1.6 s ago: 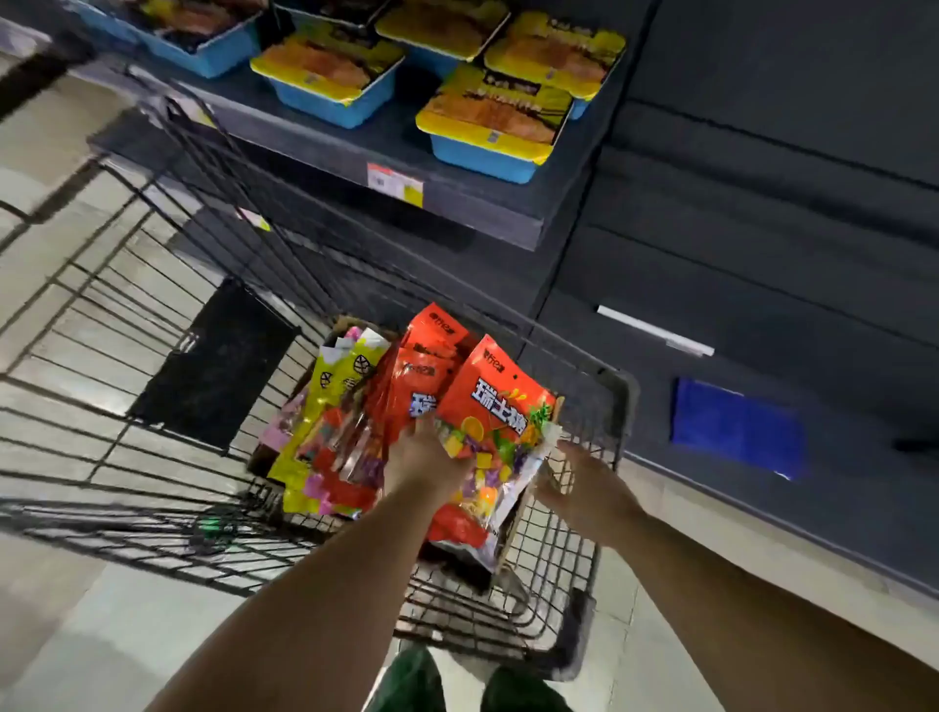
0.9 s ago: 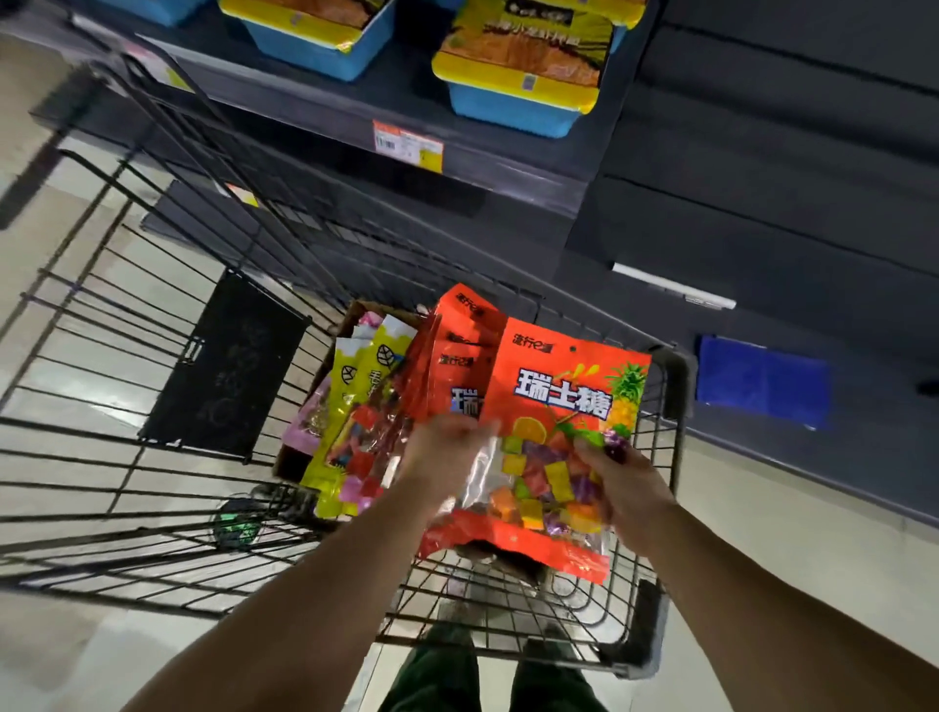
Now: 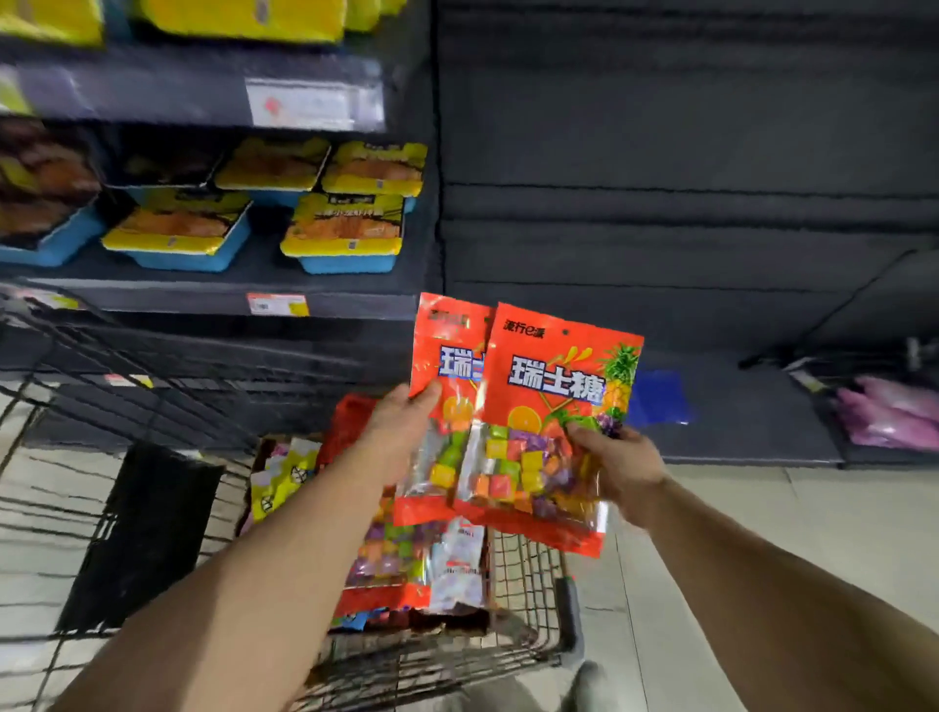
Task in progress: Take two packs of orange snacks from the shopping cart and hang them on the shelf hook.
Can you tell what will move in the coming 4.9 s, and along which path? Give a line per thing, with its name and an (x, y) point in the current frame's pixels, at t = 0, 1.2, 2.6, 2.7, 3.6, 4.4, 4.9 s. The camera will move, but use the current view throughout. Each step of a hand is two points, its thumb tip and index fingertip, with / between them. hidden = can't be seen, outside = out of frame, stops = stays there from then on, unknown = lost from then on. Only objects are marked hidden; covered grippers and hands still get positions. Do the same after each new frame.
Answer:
orange fruit candy pack: (546, 429) outside outside outside outside outside outside
orange fruit candy pack: (446, 411) outside outside outside outside outside outside
left hand: (442, 381)/(445, 387) outside outside outside outside outside outside
right hand: (562, 432)/(568, 437) outside outside outside outside outside outside

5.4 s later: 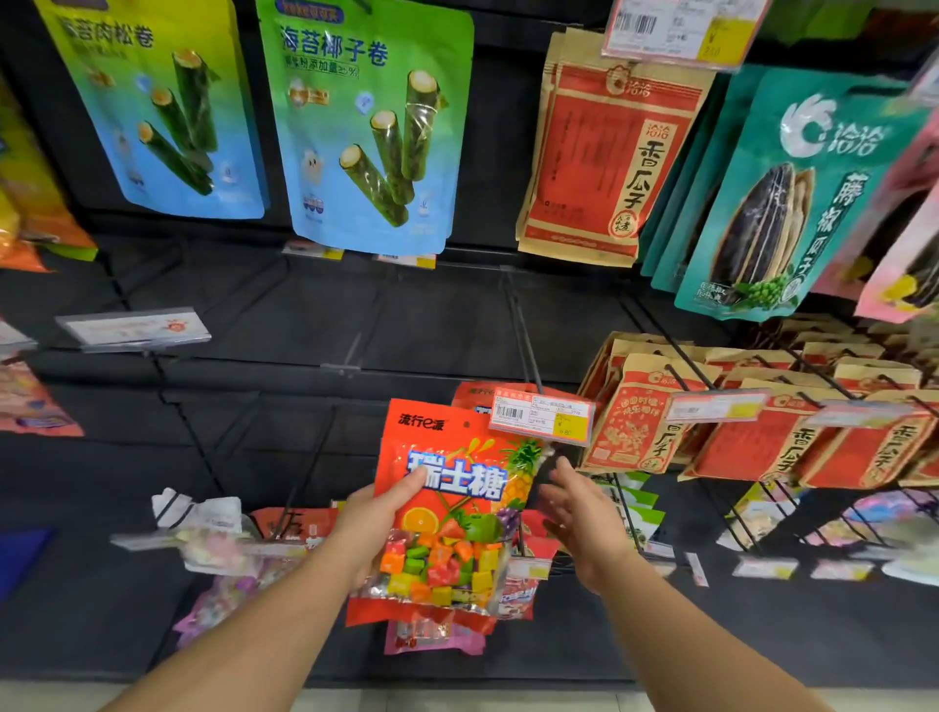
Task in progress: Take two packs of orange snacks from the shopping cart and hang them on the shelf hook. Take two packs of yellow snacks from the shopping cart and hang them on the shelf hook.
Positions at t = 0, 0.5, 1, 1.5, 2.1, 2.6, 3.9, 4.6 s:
orange fruit candy pack: (448, 514) (517, 487) (521, 483) (523, 477) (518, 445) (490, 442) stops
left hand: (429, 473)/(428, 486) (488, 420)/(482, 428) (498, 398)/(485, 424) (503, 405)/(488, 426) (472, 411)/(448, 421) (194, 552)/(165, 509) unknown
right hand: (555, 460)/(544, 481) (559, 433)/(562, 437) (567, 433)/(563, 446) (577, 412)/(558, 433) (575, 421)/(592, 442) (218, 532)/(235, 477) unknown

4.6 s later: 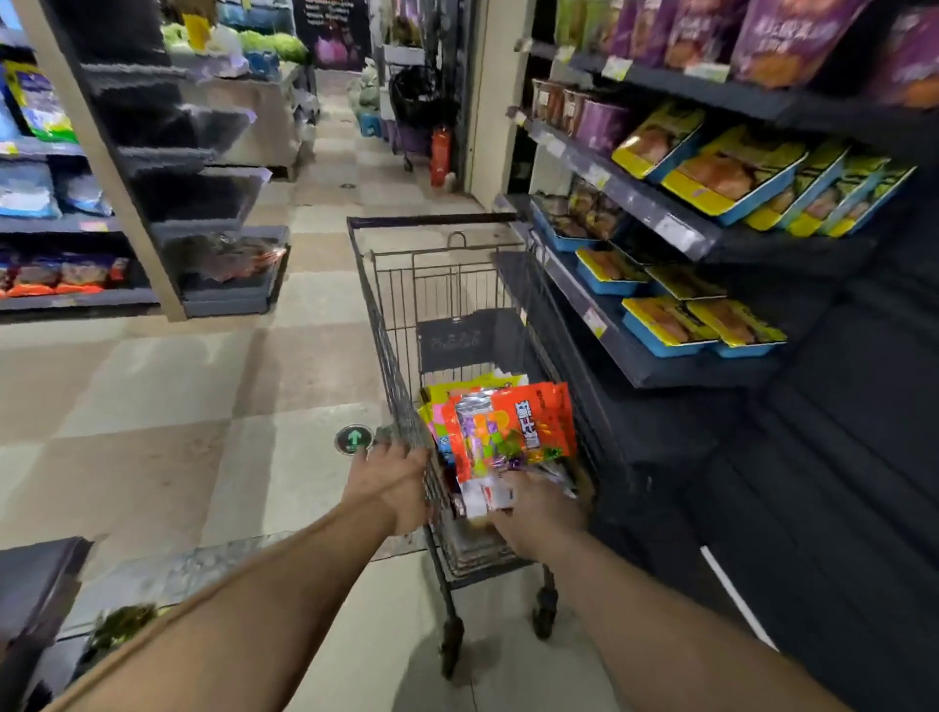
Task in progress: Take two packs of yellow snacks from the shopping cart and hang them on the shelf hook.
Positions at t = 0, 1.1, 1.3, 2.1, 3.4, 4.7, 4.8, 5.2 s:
orange fruit candy pack: (514, 427) (514, 427) (514, 427) (521, 465) hidden hidden hidden hidden
orange fruit candy pack: hidden (526, 275) (526, 275) (513, 339) hidden hidden hidden hidden
left hand: (438, 500)/(427, 454) (499, 415)/(494, 402) (501, 417)/(498, 414) (524, 412)/(518, 405) unknown
right hand: (489, 508)/(502, 477) (523, 448)/(544, 457) (520, 448)/(539, 461) (567, 459)/(560, 469) unknown

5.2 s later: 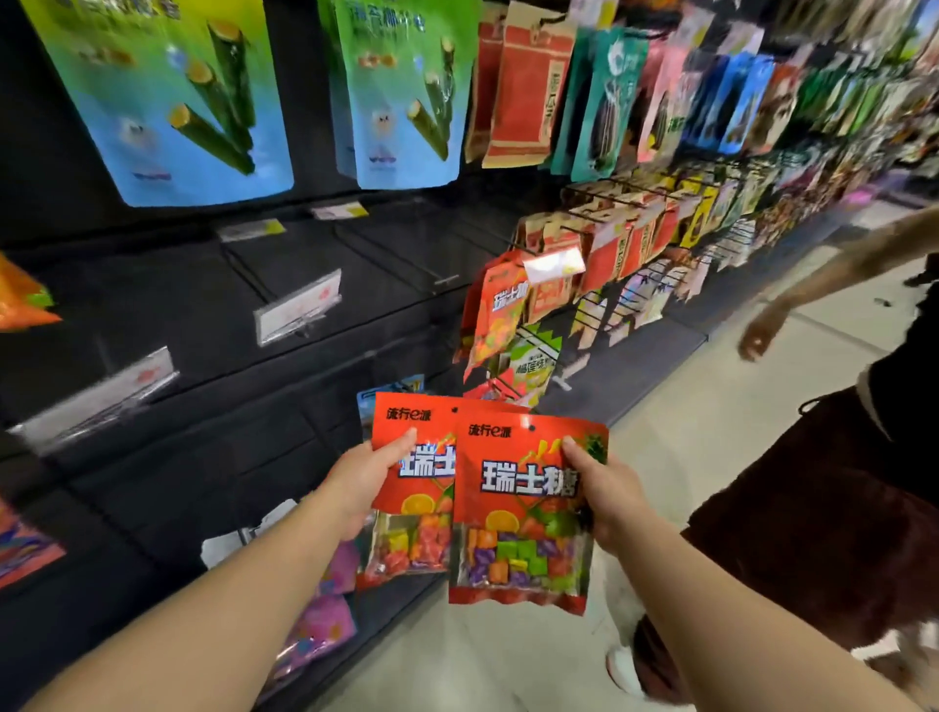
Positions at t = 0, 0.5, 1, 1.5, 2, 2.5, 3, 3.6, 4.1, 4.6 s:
orange fruit candy pack: (525, 508) (534, 422) (550, 352) (542, 323) (538, 318) (498, 287) hidden hidden hidden hidden
orange fruit candy pack: (412, 487) (427, 437) (452, 402) (452, 391) (458, 402) (490, 376) (530, 326) (518, 329) (502, 314) (502, 314)
left hand: (419, 430)/(422, 442) (421, 383)/(423, 392) (435, 361)/(434, 369) (434, 349)/(438, 356) (444, 358)/(438, 371) (476, 336)/(470, 347) (514, 282)/(509, 294) (504, 270)/(498, 290) (474, 365)/(440, 357) (273, 647)/(198, 640)
right hand: (556, 438)/(554, 449) (550, 367)/(547, 378) (552, 299)/(551, 309) (551, 278)/(551, 280) (544, 280)/(544, 280) (553, 284)/(560, 288) (551, 274)/(549, 280) (538, 271)/(534, 282) (515, 336)/(521, 341) (350, 544)/(321, 508)

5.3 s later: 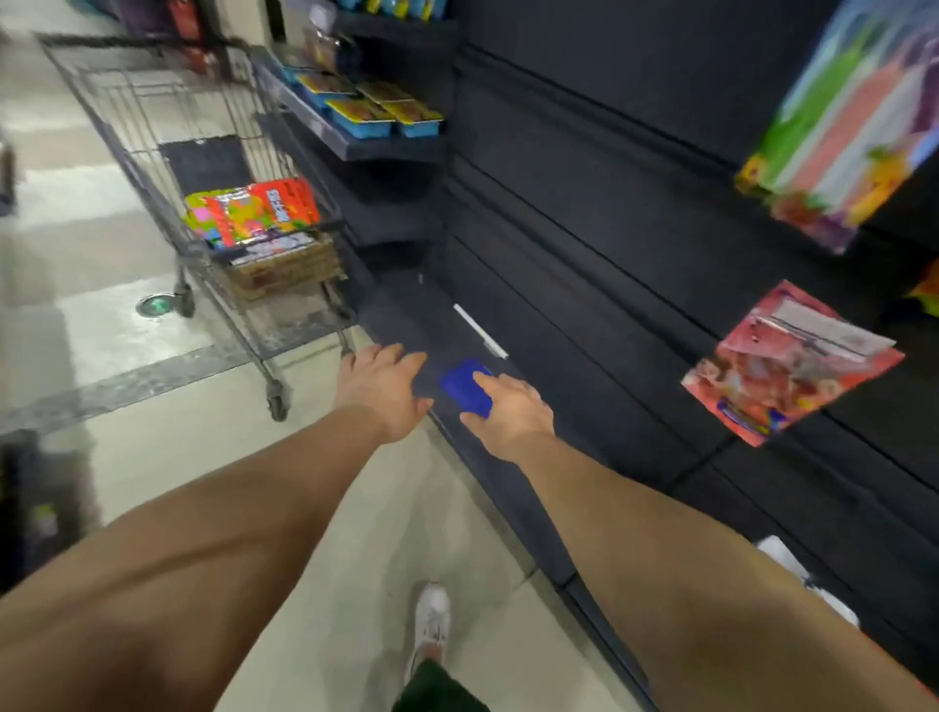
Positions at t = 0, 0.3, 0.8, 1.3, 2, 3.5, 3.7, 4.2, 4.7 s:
orange fruit candy pack: (264, 210) (264, 210) (264, 210) (264, 210) (264, 210) (272, 237) (276, 229) (281, 198) (238, 311)
orange fruit candy pack: hidden hidden hidden hidden hidden (273, 209) (271, 199) (279, 152) (304, 250)
left hand: (432, 394)/(421, 346) (328, 286)/(312, 258) (184, 207)/(169, 185) (174, 166)/(167, 148) (239, 172)/(238, 166) (287, 194)/(283, 199) (283, 181)/(282, 191) (295, 111)/(311, 143) (337, 211)/(335, 238)
right hand: (464, 412)/(478, 370) (367, 287)/(373, 254) (230, 204)/(242, 183) (222, 172)/(237, 161) (285, 168)/(310, 173) (297, 207)/(291, 212) (298, 196)/(294, 204) (294, 165)/(292, 171) (246, 298)/(248, 303)

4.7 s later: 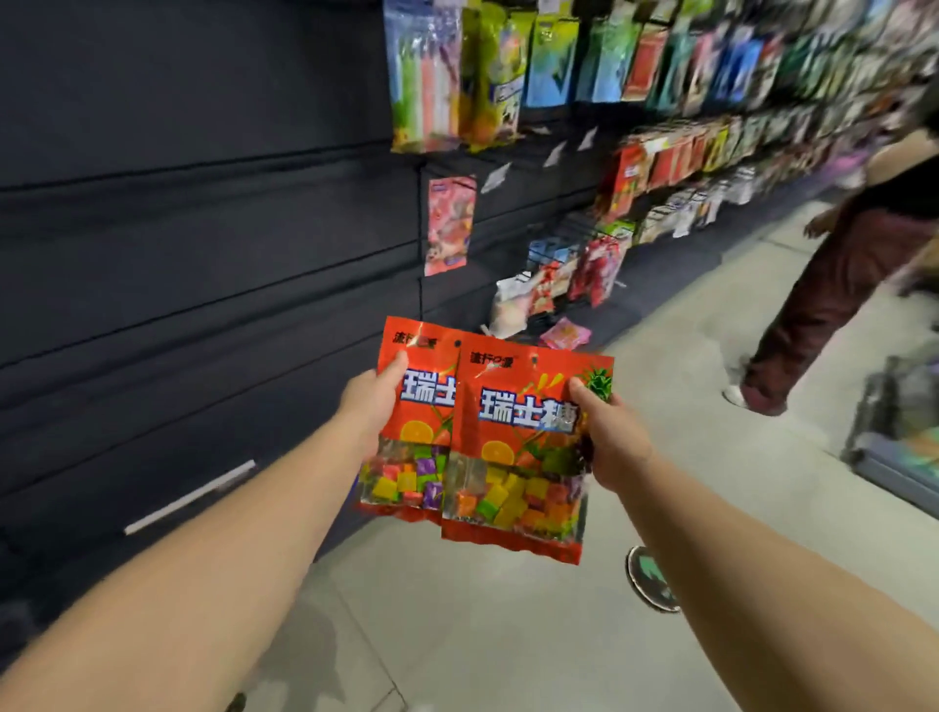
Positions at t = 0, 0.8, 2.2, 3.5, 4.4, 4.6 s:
orange fruit candy pack: (525, 446) (647, 311) (662, 204) (627, 188) stops
orange fruit candy pack: (414, 421) (580, 286) (623, 201) (616, 210) (628, 204) (633, 200)
left hand: (409, 353)/(418, 376) (582, 238)/(576, 255) (610, 174)/(613, 188) (600, 185)/(598, 200) (612, 180)/(608, 196) (617, 178)/(616, 191)
right hand: (563, 383)/(558, 390) (683, 270)/(677, 277) (673, 173)/(671, 182) (638, 158)/(636, 162) stops

